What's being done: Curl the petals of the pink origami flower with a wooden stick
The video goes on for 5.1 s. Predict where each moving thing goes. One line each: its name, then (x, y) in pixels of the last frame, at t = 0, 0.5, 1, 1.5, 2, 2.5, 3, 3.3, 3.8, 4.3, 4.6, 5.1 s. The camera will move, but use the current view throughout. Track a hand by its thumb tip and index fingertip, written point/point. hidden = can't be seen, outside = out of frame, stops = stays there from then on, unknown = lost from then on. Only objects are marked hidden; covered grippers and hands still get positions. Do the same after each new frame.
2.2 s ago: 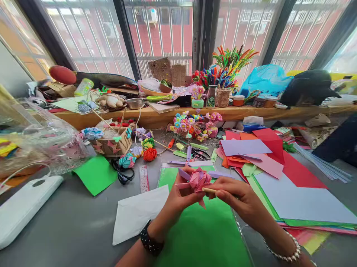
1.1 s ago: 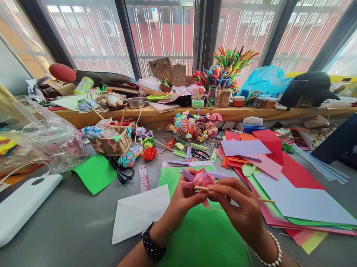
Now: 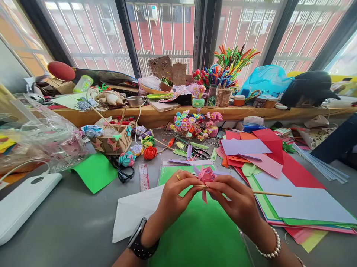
pink origami flower: (206, 177) (206, 181) (206, 179) (204, 181) (205, 179) (204, 181) (204, 183) stops
thin wooden stick: (253, 192) (245, 192) (246, 190) (235, 190) (235, 189) (233, 189) stops
left hand: (202, 188)/(205, 186) (201, 189)/(208, 187) (200, 190)/(209, 189) (209, 195)/(188, 156) (210, 194)/(196, 162) (206, 194)/(204, 173) (211, 199)/(204, 177) stops
right hand: (213, 189)/(206, 187) (209, 188)/(208, 192) (209, 188)/(207, 190) (211, 192)/(208, 194) (212, 189)/(211, 193) stops

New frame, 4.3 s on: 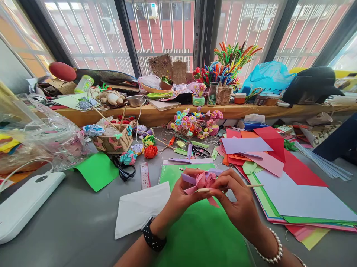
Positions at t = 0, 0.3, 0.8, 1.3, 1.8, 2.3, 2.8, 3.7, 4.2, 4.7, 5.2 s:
pink origami flower: (205, 180) (205, 182) (204, 182) (205, 182) (205, 184) (208, 187) (210, 183) (208, 194) (207, 194) (191, 177) (197, 181)
thin wooden stick: (231, 188) (230, 188) (232, 188) (235, 199) (243, 201) (234, 194) (238, 192) (240, 203) (240, 205) (247, 187) (244, 193)
left hand: (210, 194)/(204, 175) (210, 195)/(205, 177) (210, 196)/(205, 177) (208, 198)/(197, 167) (205, 201)/(197, 169) (203, 196)/(197, 159) (202, 187)/(187, 159) (207, 204)/(208, 181) (207, 206)/(208, 182) (185, 182)/(195, 175) (186, 176)/(201, 199)
right hand: (213, 187)/(213, 192) (213, 189)/(213, 194) (212, 189)/(213, 193) (215, 190)/(215, 190) (214, 199)/(220, 189) (214, 198)/(208, 174) (216, 188)/(212, 172) (216, 199)/(210, 183) (215, 199)/(208, 186) (222, 181)/(222, 164) (217, 189)/(216, 183)

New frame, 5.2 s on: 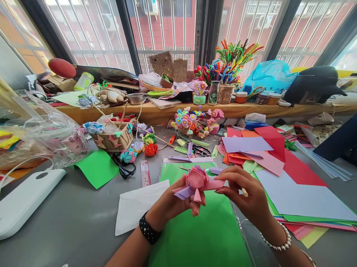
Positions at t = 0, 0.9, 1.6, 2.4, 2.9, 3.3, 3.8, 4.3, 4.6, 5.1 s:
pink origami flower: (197, 179) (201, 168) (193, 166) (205, 166) (208, 171) (209, 173) (200, 166) (213, 179) (210, 192) (206, 185)
thin wooden stick: (244, 191) (243, 186) (242, 193) (242, 185) (242, 182) (244, 182) (249, 185) (246, 184) (236, 193) (234, 190)
left hand: (186, 174)/(201, 197) (187, 168)/(202, 183) (198, 176)/(194, 161) (187, 168)/(184, 161) (185, 170)/(186, 163) (185, 172)/(187, 169) (188, 167)/(187, 165) (190, 173)/(190, 172) (222, 217)/(214, 181) (213, 197)/(209, 177)
right hand: (218, 187)/(216, 181) (220, 178)/(219, 173) (222, 181)/(216, 172) (225, 173)/(220, 169) (226, 174)/(220, 171) (226, 176)/(223, 178) (228, 179)/(220, 174) (222, 176)/(220, 177) (215, 181)/(212, 180) (214, 181)/(214, 176)

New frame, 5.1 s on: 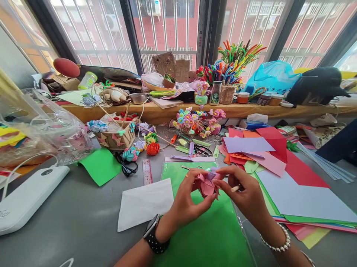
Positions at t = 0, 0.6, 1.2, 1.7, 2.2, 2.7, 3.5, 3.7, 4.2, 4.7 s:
pink origami flower: (208, 184) (210, 191) (211, 196) (213, 200) (213, 204) (211, 207) (212, 210) (212, 210) (211, 207) (211, 207)
thin wooden stick: (236, 188) (236, 187) (235, 187) (240, 192) (234, 193) (233, 196) (231, 196) (230, 196) (226, 195) (225, 194)
left hand: (214, 195)/(211, 176) (217, 202)/(213, 182) (215, 204)/(213, 183) (208, 195)/(211, 184) (209, 198)/(213, 193) (210, 198)/(213, 194) (209, 202)/(208, 199) (210, 202)/(209, 199) (207, 198)/(209, 196) (207, 197)/(208, 197)
right hand: (216, 180)/(216, 175) (215, 182)/(218, 180) (214, 186)/(219, 184) (216, 191)/(218, 187) (215, 194)/(218, 193) (216, 198)/(218, 196) (216, 200)/(214, 198) (219, 202)/(214, 198) (217, 200)/(213, 196) (216, 200)/(213, 196)

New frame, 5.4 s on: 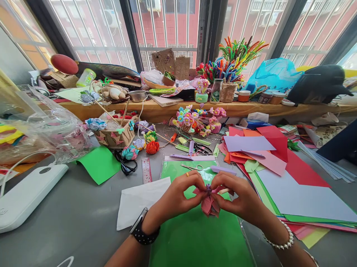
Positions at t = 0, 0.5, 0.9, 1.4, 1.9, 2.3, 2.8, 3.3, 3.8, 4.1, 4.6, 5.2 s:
pink origami flower: (210, 202) (210, 205) (211, 202) (210, 199) (208, 197) (207, 193) (209, 197) (207, 205) (207, 206) (207, 202) (208, 208) (209, 205)
left hand: (207, 193)/(207, 195) (207, 195)/(208, 195) (206, 195)/(207, 196) (206, 193)/(210, 192) (203, 190)/(205, 191) (201, 187)/(204, 190) (203, 190)/(204, 192) (209, 193)/(204, 189) stops
right hand: (217, 195)/(212, 193) (216, 197)/(212, 194) (218, 194)/(212, 194) (218, 193)/(212, 191) (214, 189)/(211, 190) (211, 190)/(208, 188) (213, 191)/(209, 190) (212, 195)/(212, 192) (210, 195)/(211, 192) (209, 193)/(212, 192) (210, 195)/(212, 194) (216, 197)/(212, 193)

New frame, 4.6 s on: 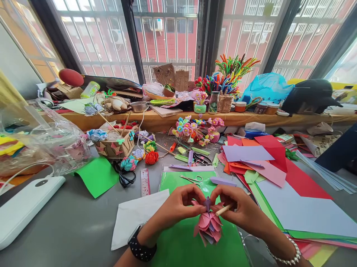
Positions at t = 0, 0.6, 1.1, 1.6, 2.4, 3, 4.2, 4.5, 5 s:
pink origami flower: (208, 223) (209, 219) (209, 216) (208, 221) (207, 212) (208, 210) stops
thin wooden stick: (226, 208) (226, 206) (224, 204) (224, 207) (226, 206) (233, 207) (235, 206) stops
left hand: (209, 210)/(205, 205) (209, 210)/(205, 207) (206, 207)/(206, 205) (208, 209)/(206, 206) (204, 204)/(205, 205) (202, 203)/(204, 205) (203, 204)/(206, 207) (202, 201)/(206, 200) (202, 205)/(206, 207)
right hand: (211, 209)/(213, 207) (217, 211)/(213, 206) (215, 207)/(211, 205) (216, 211)/(213, 207) (217, 205)/(210, 205) (212, 203)/(209, 204) stops

